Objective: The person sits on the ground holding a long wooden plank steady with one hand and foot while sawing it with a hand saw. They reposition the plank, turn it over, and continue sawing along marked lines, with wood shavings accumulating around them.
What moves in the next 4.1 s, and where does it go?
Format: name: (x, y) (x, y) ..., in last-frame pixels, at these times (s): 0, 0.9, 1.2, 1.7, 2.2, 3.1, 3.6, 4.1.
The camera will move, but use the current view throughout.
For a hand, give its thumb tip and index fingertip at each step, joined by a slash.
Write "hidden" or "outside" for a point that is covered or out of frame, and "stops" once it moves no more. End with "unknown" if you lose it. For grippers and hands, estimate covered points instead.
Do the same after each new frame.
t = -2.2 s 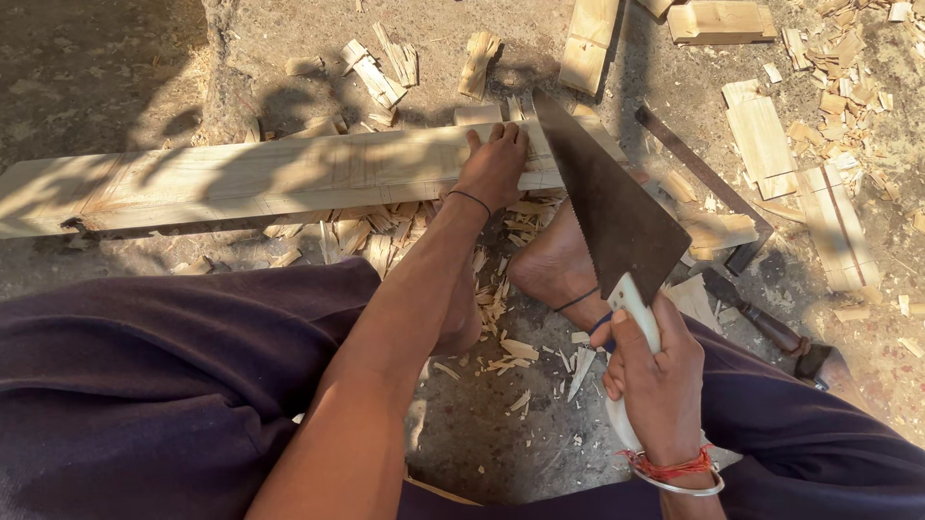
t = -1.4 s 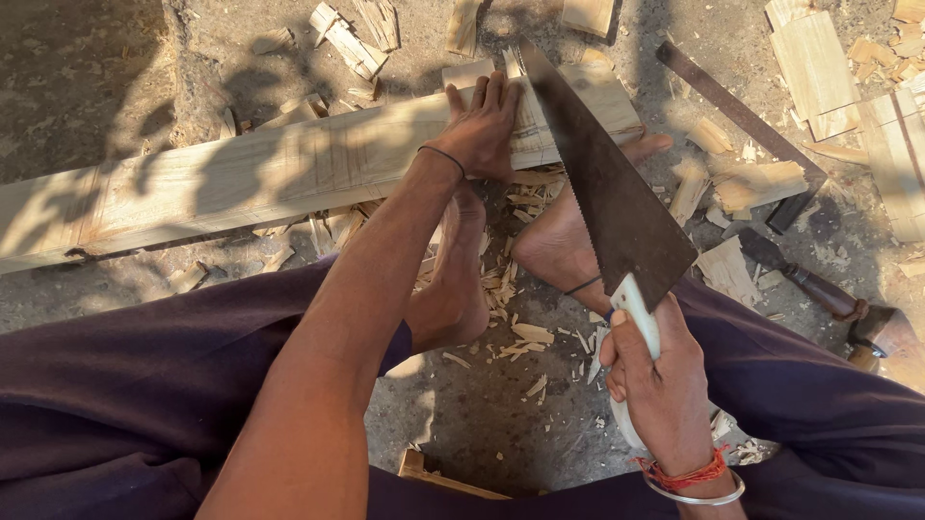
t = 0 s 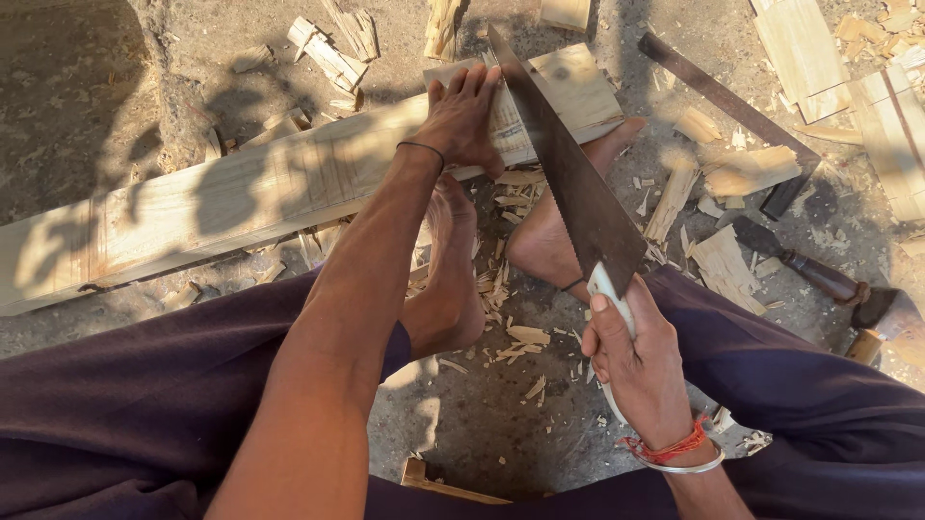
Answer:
hand saw with white handle: (582, 202) (567, 173) (585, 189) (596, 201) (589, 199) (562, 142) (575, 160) (584, 183)
right hand: (598, 295)/(588, 287) (575, 257)/(568, 248) (598, 274)/(586, 267) (605, 295)/(593, 276) (598, 285)/(590, 274) (568, 221)/(562, 228) (580, 241)/(579, 252) (589, 266)/(581, 268)

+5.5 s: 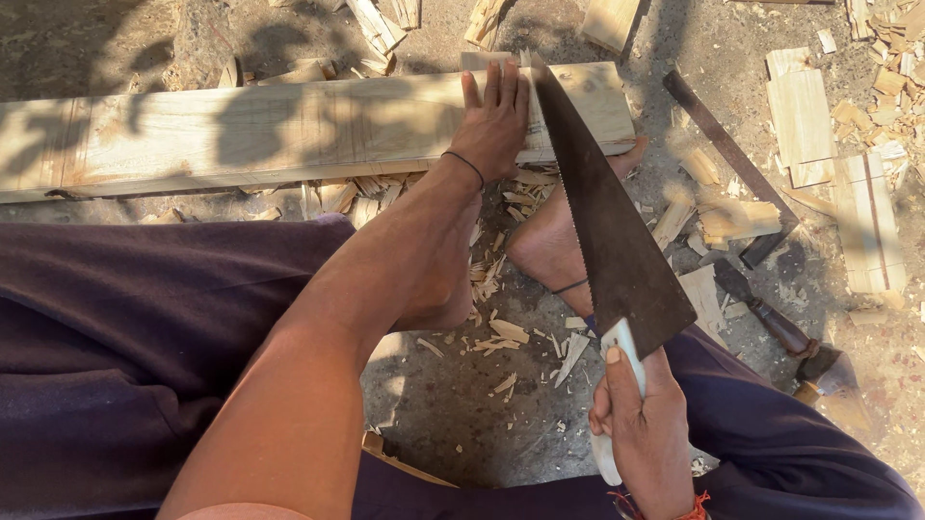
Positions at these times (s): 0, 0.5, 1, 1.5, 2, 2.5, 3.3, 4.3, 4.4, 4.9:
hand saw with white handle: (619, 250) (621, 226) (662, 280) (615, 226) (597, 186) (593, 160) (638, 278) (590, 165) (606, 224) (636, 282)
right hand: (610, 357)/(603, 331) (624, 332)/(613, 293) (673, 392)/(659, 354) (618, 329)/(610, 295) (594, 280)/(583, 265) (587, 241)/(577, 236) (635, 391)/(629, 350) (580, 238)/(570, 235) (601, 313)/(595, 291) (635, 400)/(630, 369)

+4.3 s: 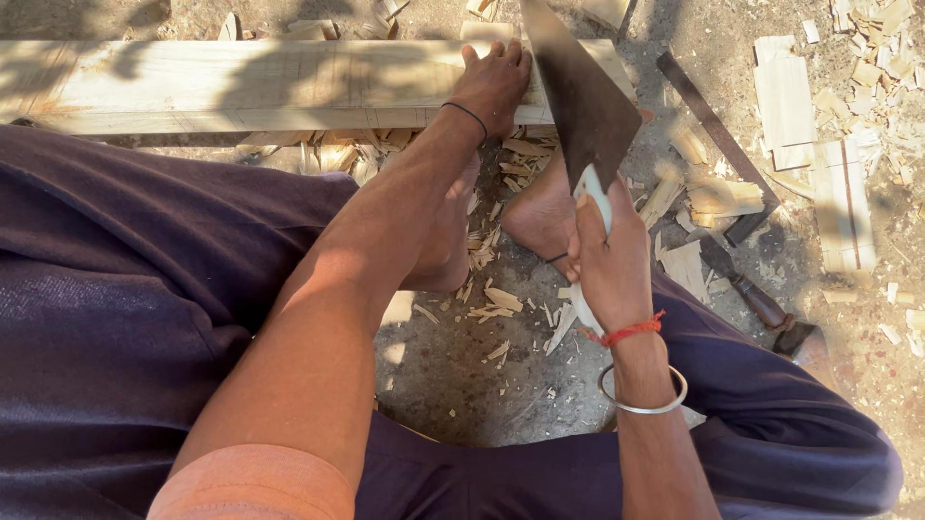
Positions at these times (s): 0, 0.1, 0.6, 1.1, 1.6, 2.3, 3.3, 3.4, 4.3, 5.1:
hand saw with white handle: (591, 123) (604, 183) (629, 244) (631, 249) (633, 224) (611, 186) (664, 283) (633, 231) (605, 181) (648, 272)
left hand: (497, 122)/(518, 57) (501, 126)/(523, 57) (504, 107)/(517, 52) (504, 101)/(506, 52) (500, 114)/(511, 52) (502, 114)/(511, 52) (503, 103)/(508, 50) (504, 105)/(510, 52) (504, 107)/(508, 56) (504, 99)/(509, 52)
right hand: (579, 194)/(568, 194) (597, 268)/(591, 250) (626, 356)/(621, 329) (628, 364)/(627, 334) (637, 345)/(628, 302) (608, 291)/(597, 278) (662, 407)/(660, 362) (631, 346)/(621, 322) (600, 287)/(594, 287) (648, 402)/(649, 360)

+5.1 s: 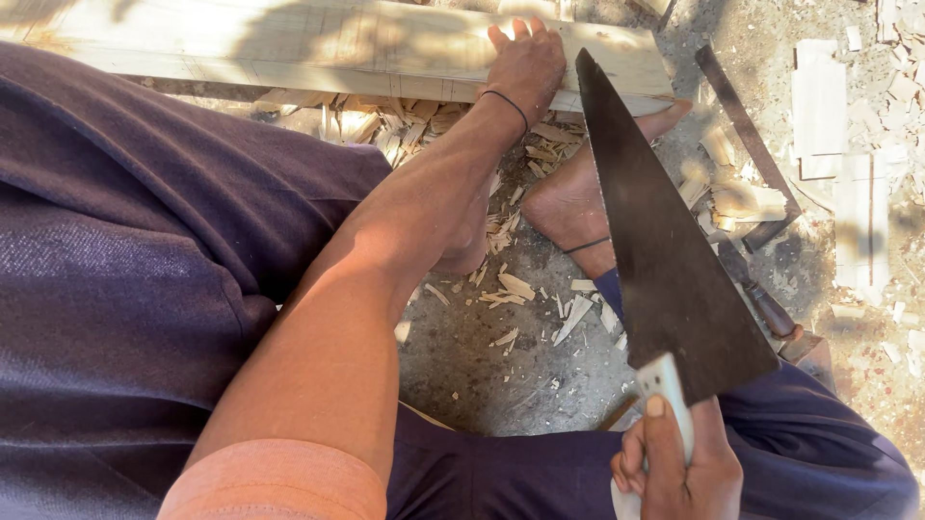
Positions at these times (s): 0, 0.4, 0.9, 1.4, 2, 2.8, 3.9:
hand saw with white handle: (671, 272) (640, 204) (627, 134) (625, 122) (668, 242) (629, 122) (641, 159)
right hand: (659, 401)/(662, 360) (622, 314)/(614, 297) (608, 214)/(601, 215) (604, 196)/(598, 198) (675, 360)/(661, 322) (614, 196)/(603, 214) (627, 236)/(615, 244)

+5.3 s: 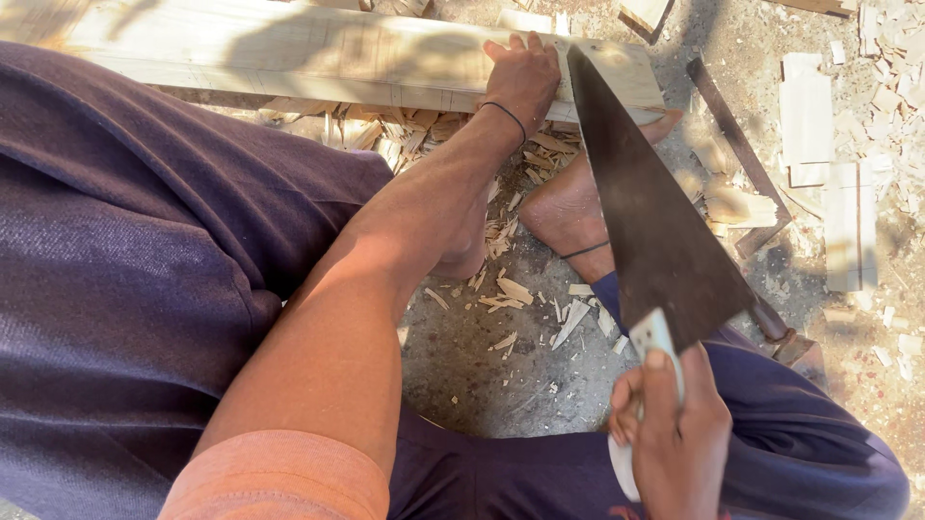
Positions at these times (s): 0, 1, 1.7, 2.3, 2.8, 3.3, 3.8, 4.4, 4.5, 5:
hand saw with white handle: (661, 243) (628, 187) (644, 245) (686, 275) (641, 214) (657, 274) (678, 318) (679, 317) (656, 278) (664, 296)
left hand: (530, 97)/(542, 39) (529, 112)/(536, 52) (532, 98)/(539, 49) (524, 100)/(543, 43) (526, 93)/(537, 51) (530, 86)/(536, 43) (509, 105)/(535, 39) (512, 94)/(535, 39) (520, 95)/(537, 41) (523, 85)/(536, 40)
right hand: (654, 346)/(643, 309) (611, 274)/(602, 256) (625, 369)/(621, 337) (675, 404)/(669, 368) (633, 318)/(620, 300) (646, 384)/(644, 343) (662, 435)/(669, 385) (665, 431)/(671, 383) (644, 387)/(641, 350) (643, 409)/(644, 368)

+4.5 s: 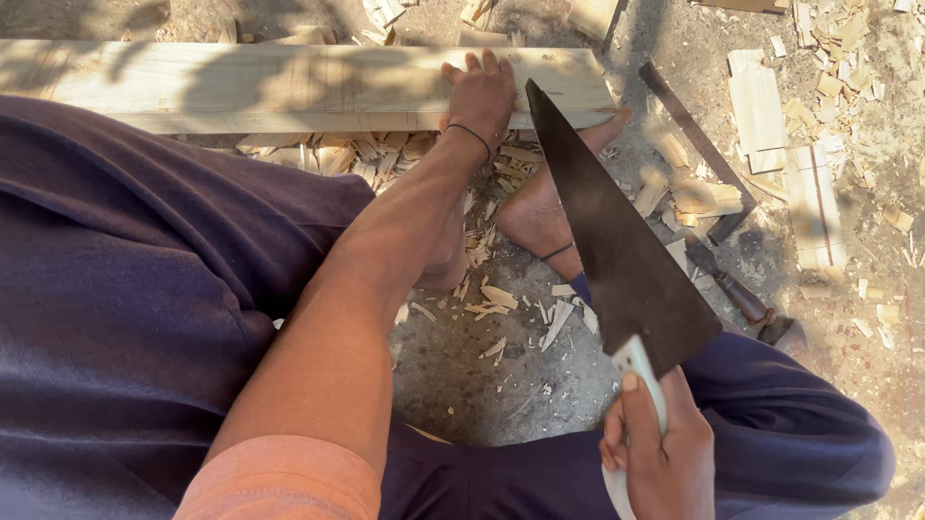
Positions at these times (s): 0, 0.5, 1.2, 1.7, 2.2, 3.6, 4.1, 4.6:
hand saw with white handle: (629, 267) (639, 285) (646, 296) (601, 214) (621, 182) (605, 219) (671, 334) (716, 248)
long wooden plank: (311, 90) (305, 89) (313, 87) (311, 92) (311, 89) (304, 87) (301, 87) (292, 105)
left hand: (487, 109)/(498, 57) (489, 99)/(497, 56) (485, 101)/(497, 52) (509, 106)/(511, 74) (507, 100)/(509, 54) (494, 99)/(498, 57) (479, 120)/(497, 57) (490, 124)/(491, 104)
right hand: (629, 373)/(623, 339) (631, 396)/(628, 356) (646, 416)/(644, 379) (598, 308)/(589, 293) (619, 270)/(610, 271) (597, 306)/(588, 292) (682, 421)/(686, 395) (714, 359)/(701, 331)

